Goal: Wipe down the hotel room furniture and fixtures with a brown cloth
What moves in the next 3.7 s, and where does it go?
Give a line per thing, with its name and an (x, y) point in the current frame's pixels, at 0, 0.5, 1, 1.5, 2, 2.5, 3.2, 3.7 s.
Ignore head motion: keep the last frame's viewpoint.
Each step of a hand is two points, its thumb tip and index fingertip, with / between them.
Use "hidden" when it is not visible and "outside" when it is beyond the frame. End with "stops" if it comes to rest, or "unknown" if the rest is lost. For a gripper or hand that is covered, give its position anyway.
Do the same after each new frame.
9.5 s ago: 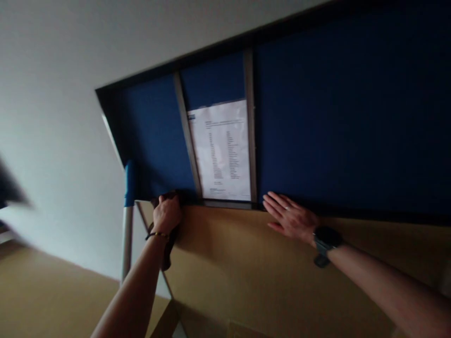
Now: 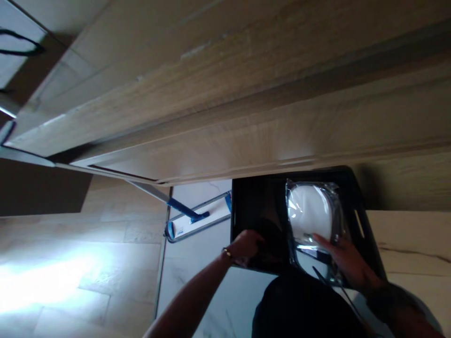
brown cloth: (266, 240) (232, 250) (237, 250) (244, 202) (248, 210) (266, 209) (265, 214) hidden
black slipper tray: (300, 225) (297, 223) (297, 218) (287, 181) (285, 188) (289, 188) (287, 188) (280, 199)
white slippers in plastic wrap: (310, 221) (271, 187) stops
left hand: (247, 236)/(257, 234) (230, 252)/(237, 241) (241, 253)/(250, 247) (246, 203)/(248, 200) (243, 220)/(251, 213) (256, 217)/(262, 205) (258, 217)/(266, 209) unknown

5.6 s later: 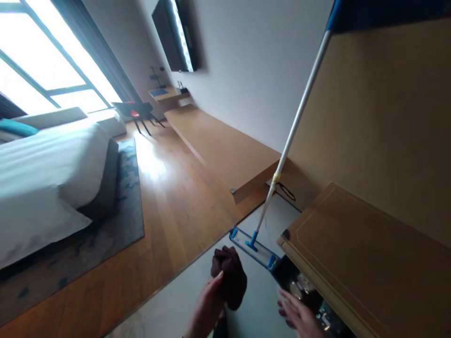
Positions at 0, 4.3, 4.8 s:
brown cloth: (230, 276) (204, 117) (191, 129)
left hand: (225, 273)/(234, 268) (202, 118)/(204, 117) unknown

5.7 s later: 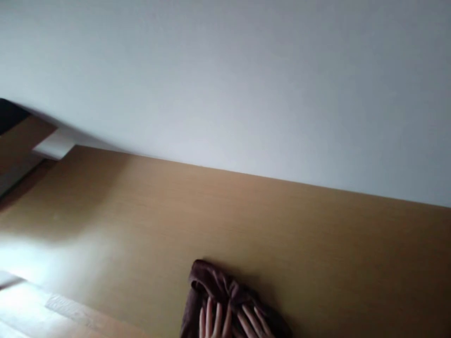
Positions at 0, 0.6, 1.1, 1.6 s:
brown cloth: (225, 302) (272, 229) (278, 223) (296, 256)
left hand: (218, 320)/(229, 296) (268, 234)/(268, 221) (273, 229)/(272, 212) (298, 251)/(292, 240)
right hand: (235, 328)/(227, 311) (280, 243)/(271, 229) (283, 238)/(275, 225) (300, 272)/(297, 253)

